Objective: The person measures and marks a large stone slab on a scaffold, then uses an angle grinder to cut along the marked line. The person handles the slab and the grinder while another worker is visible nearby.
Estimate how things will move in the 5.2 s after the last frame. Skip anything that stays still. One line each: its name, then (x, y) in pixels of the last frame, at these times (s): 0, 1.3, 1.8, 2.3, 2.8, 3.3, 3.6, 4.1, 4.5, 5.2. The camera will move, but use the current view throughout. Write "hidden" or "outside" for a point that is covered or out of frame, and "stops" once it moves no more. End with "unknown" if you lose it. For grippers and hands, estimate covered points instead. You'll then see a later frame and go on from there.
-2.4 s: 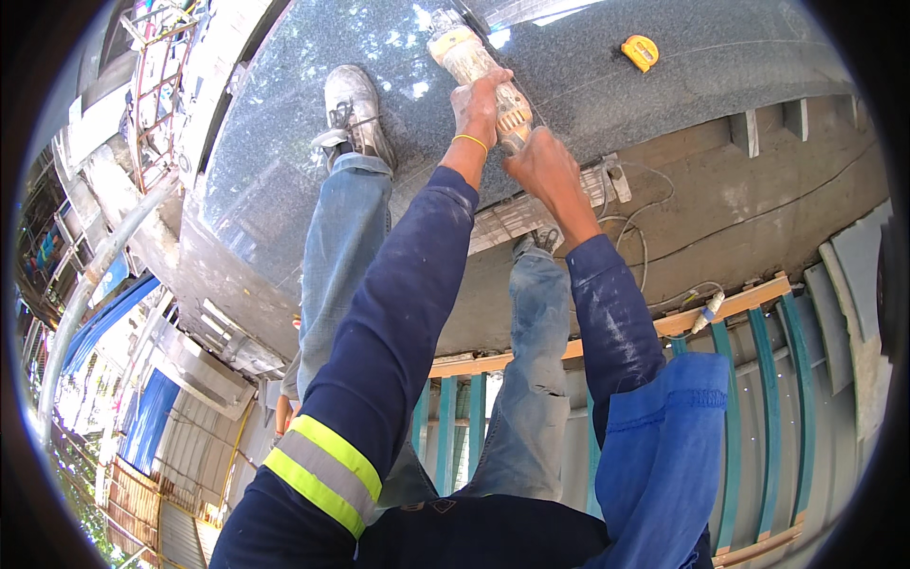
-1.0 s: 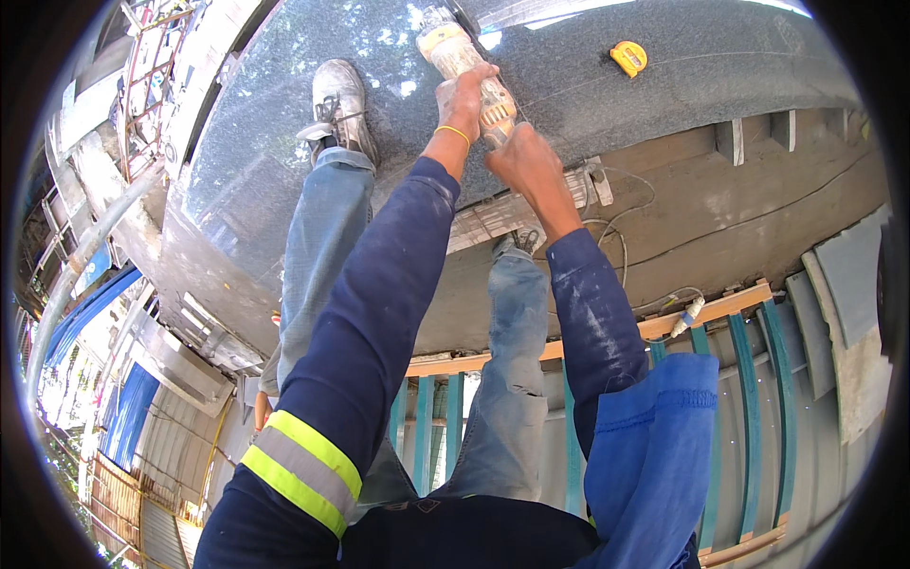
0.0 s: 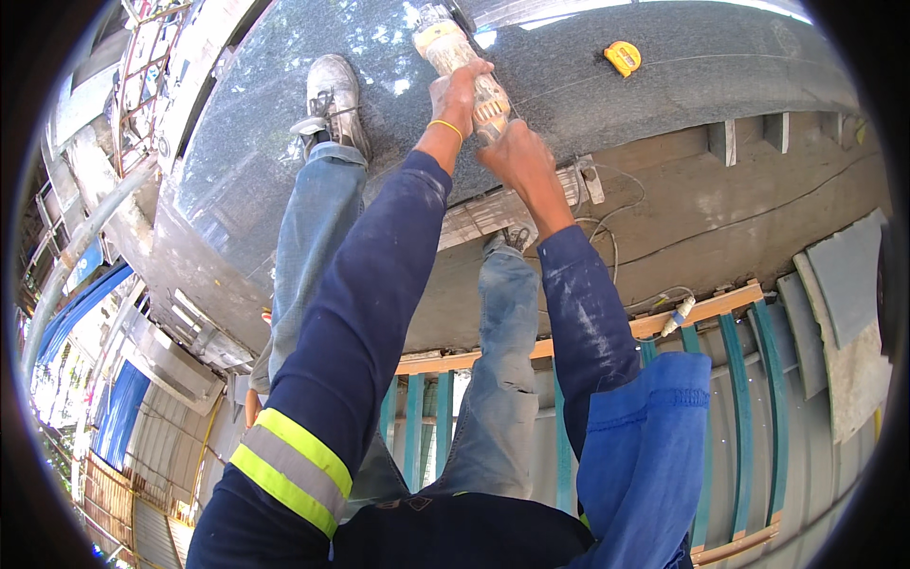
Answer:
dusty yellow angle grinder: (459, 67) (467, 72) (466, 62) (468, 70) (473, 81) (471, 81) (464, 70) (472, 81) (468, 76) (474, 81)

